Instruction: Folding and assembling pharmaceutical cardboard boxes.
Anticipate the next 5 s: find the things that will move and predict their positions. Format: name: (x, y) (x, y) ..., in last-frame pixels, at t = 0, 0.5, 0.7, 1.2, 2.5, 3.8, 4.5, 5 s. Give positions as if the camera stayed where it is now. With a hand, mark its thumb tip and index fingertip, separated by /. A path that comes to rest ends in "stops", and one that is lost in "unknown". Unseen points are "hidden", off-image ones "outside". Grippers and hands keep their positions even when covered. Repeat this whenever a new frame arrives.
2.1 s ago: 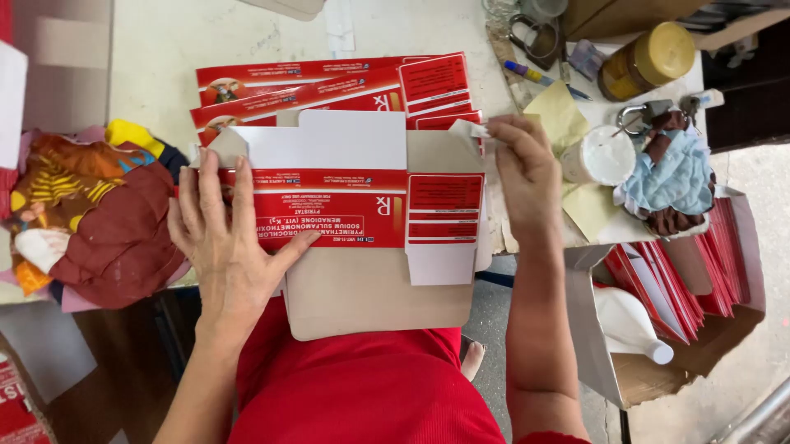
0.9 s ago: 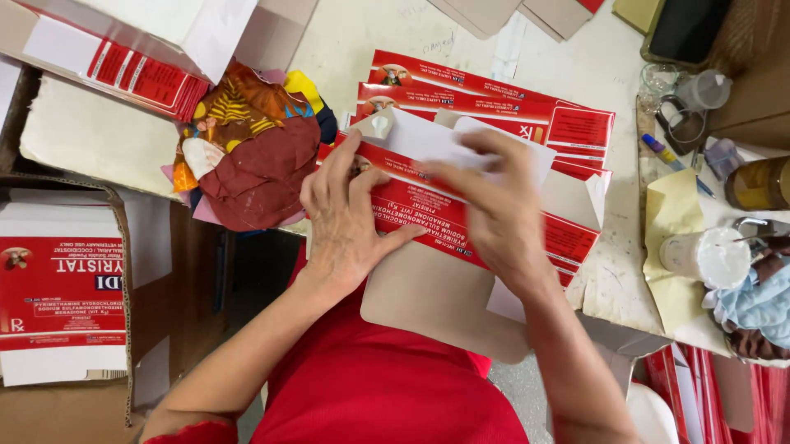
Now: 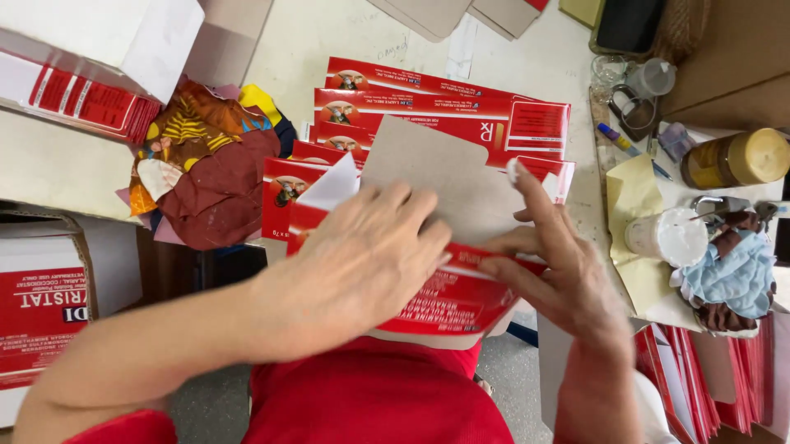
red and white medicine carton: (417, 253) (449, 271) (447, 269) (413, 220) (404, 215) stops
red and white medicine carton: hidden hidden hidden hidden (413, 43) (440, 220) (430, 222) (434, 226)
left hand: (435, 261)/(424, 248) (474, 270)/(472, 255) (473, 262)/(467, 255) (394, 164)/(397, 131) (390, 163)/(410, 117) (338, 135)/(355, 127) (381, 205)/(356, 137) (397, 222)/(347, 143)
right hand: (492, 251)/(540, 162) (473, 210)/(468, 102) (513, 241)/(506, 159) (507, 167)/(526, 126) (527, 139)/(501, 110) (575, 189)/(622, 141) (513, 189)/(600, 158) (547, 191)/(612, 142)

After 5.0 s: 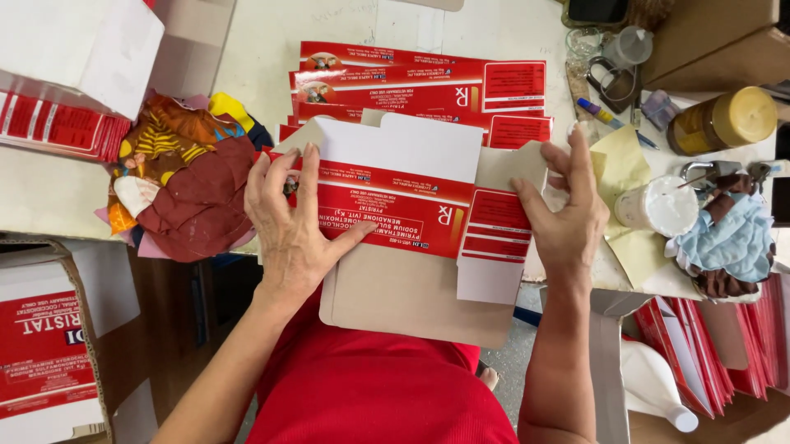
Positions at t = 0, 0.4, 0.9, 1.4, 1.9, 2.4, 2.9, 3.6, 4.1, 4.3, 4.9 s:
red and white medicine carton: (411, 224) (413, 222) (411, 220) (410, 223) (412, 220) (382, 227) (382, 253) (411, 265) (431, 265) (426, 263) (386, 221)
left hand: (375, 225)/(310, 151) (375, 226)/(311, 152) (372, 226)/(313, 151) (371, 225)/(311, 154) (371, 222)/(311, 190) (364, 227)/(377, 151) (416, 203)/(411, 168) (440, 272)/(413, 262) (461, 248)/(440, 242) (445, 248)/(426, 239) (383, 193)/(402, 148)
right hand: (523, 177)/(582, 121) (527, 188)/(584, 141) (570, 174)/(571, 145) (565, 188)/(545, 180) (353, 186)/(303, 140) (492, 191)/(581, 156) (451, 267)/(484, 176) (456, 211)/(437, 93) (443, 199)/(394, 94) (479, 210)/(462, 106) (466, 142)/(475, 74)

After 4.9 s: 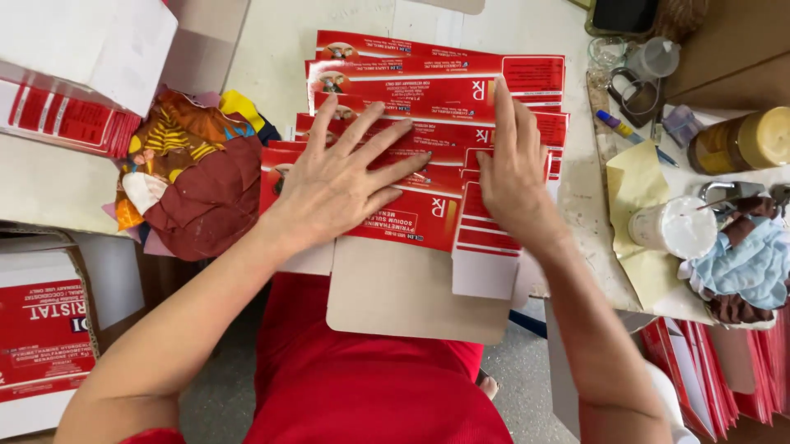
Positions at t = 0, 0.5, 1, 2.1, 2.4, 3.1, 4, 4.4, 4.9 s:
red and white medicine carton: hidden outside outside outside (400, 51) (546, 234) (412, 223) (425, 237) (448, 235)
left hand: (405, 197)/(428, 154) (403, 204)/(425, 156) (405, 202)/(425, 156) (404, 204)/(422, 156) (386, 212)/(409, 176) (357, 160)/(358, 108) (299, 154)/(339, 134) (378, 211)/(356, 148) (406, 232)/(370, 152)
right hand: (490, 152)/(508, 85) (421, 17)/outside (431, 18)/outside outside (491, 141)/(448, 98) (759, 230)/(782, 189) (506, 189)/(600, 156) (494, 191)/(577, 153) (577, 211)/(640, 172)

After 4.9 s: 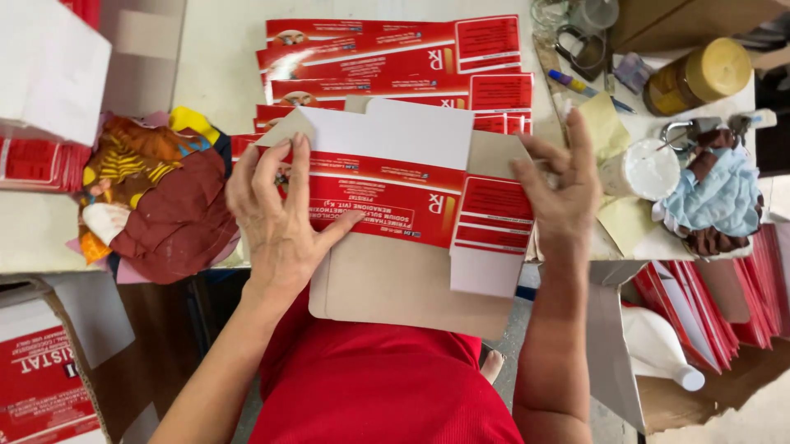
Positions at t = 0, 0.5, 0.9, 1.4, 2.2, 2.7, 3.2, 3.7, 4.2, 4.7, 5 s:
red and white medicine carton: (401, 212) (405, 215) (401, 213) (393, 216) (375, 226) (360, 235) (398, 252) (375, 254) (365, 220) (373, 225) (373, 254)
stack of flattened red cartons: (395, 72) (395, 72) (395, 72) (395, 72) (395, 72) (395, 72) (395, 72) (395, 72) (395, 72) (374, 184) (379, 223)
left hand: (361, 218)/(299, 143) (360, 220)/(301, 148) (358, 222)/(299, 151) (352, 213)/(295, 174) (335, 199)/(367, 123) (369, 179)/(381, 145) (427, 267)/(404, 276) (377, 235)/(371, 227) (349, 216)/(329, 118) (338, 225)/(341, 91) (329, 280)/(345, 158)
right hand: (526, 165)/(580, 113) (649, 176)/(644, 156) (574, 166)/(545, 152) (435, 154)/(402, 125) (465, 196)/(535, 151) (435, 226)/(508, 117) (400, 190)/(352, 66) (480, 198)/(458, 95) (408, 92)/(417, 9) (390, 234)/(377, 97) (409, 271)/(386, 135)

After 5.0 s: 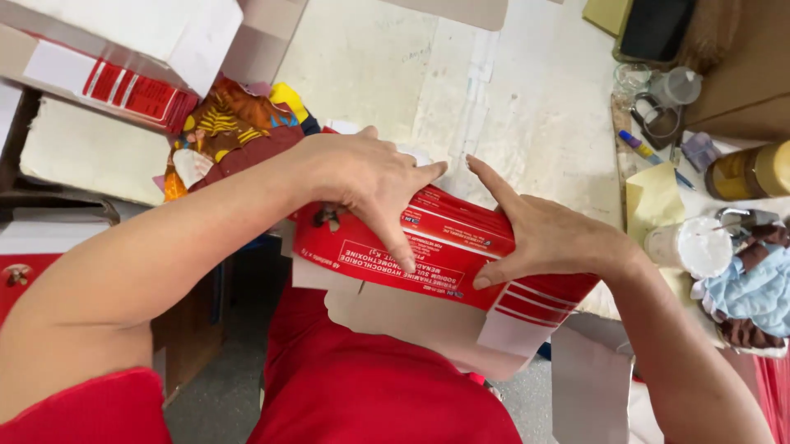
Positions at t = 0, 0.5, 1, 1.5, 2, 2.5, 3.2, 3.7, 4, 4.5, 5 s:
stack of flattened red cartons: (444, 234) (534, 132) (653, 164) (611, 172) (608, 160) (518, 161) (514, 131) (502, 158) (523, 167) (555, 199) (552, 145)
multicolored patchwork cloth pad: (237, 136) (237, 136) (237, 136) (237, 136) (237, 136) (237, 136) (252, 162) (343, 95) (400, 96) (658, 85) (613, 153)
left hand: (396, 274)/(430, 167) (474, 156)/(490, 28) (498, 184)/(505, 121) (418, 217)/(491, 52) (334, 191)/(391, 6) (360, 152)/(352, 80) (288, 163)/(264, 111) (345, 116)/(364, 47) (408, 159)/(413, 130) (666, 134)/(704, 123) (692, 231)/(701, 200)
right hand: (472, 287)/(475, 156) (535, 208)/outside (544, 130)/(605, 9) (566, 221)/(695, 39) (610, 239)/(777, 52) (627, 205)/outside (626, 216)/outside (621, 229)/outside (621, 225)/outside (606, 248)/outside (621, 233)/outside

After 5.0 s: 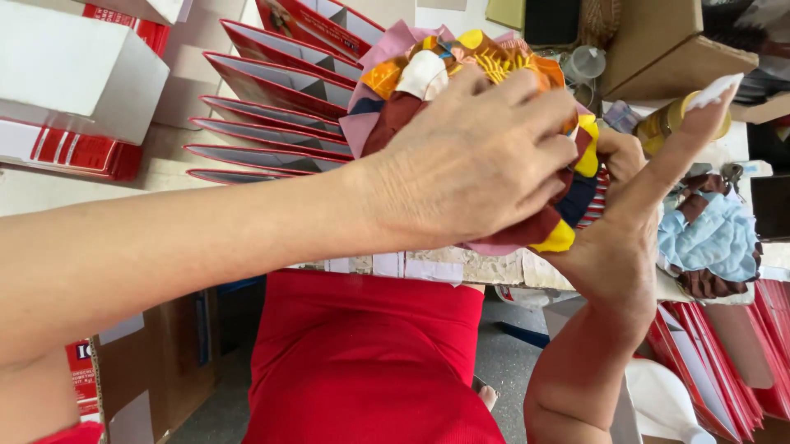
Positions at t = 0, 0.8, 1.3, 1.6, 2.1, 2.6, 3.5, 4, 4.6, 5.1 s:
stack of flattened red cartons: (370, 136) (431, 171) (424, 178) (431, 181) (433, 180) (420, 196) (412, 209) (408, 210) (474, 153) (452, 151)
multicolored patchwork cloth pad: (475, 138) (423, 114) (477, 123) (474, 128) (476, 100) (459, 149) (455, 164) (412, 163) (189, 135) (207, 209)
left hand: (557, 193)/(558, 164) (503, 120)/(486, 115) (563, 143)/(552, 126) (561, 142)/(551, 129) (569, 109)/(526, 127) (542, 154)/(540, 149) (544, 175)/(548, 163) (468, 165)/(454, 161) (173, 77)/(167, 42) (301, 252)/(269, 190)
right hand: (527, 210)/(707, 140) (508, 222)/(734, 130) (505, 230)/(743, 140) (504, 232)/(736, 160) (501, 229)/(676, 173) (506, 231)/(659, 164) (506, 236)/(691, 166) (508, 237)/(687, 168) (590, 227)/(760, 201) (560, 238)/(769, 205)

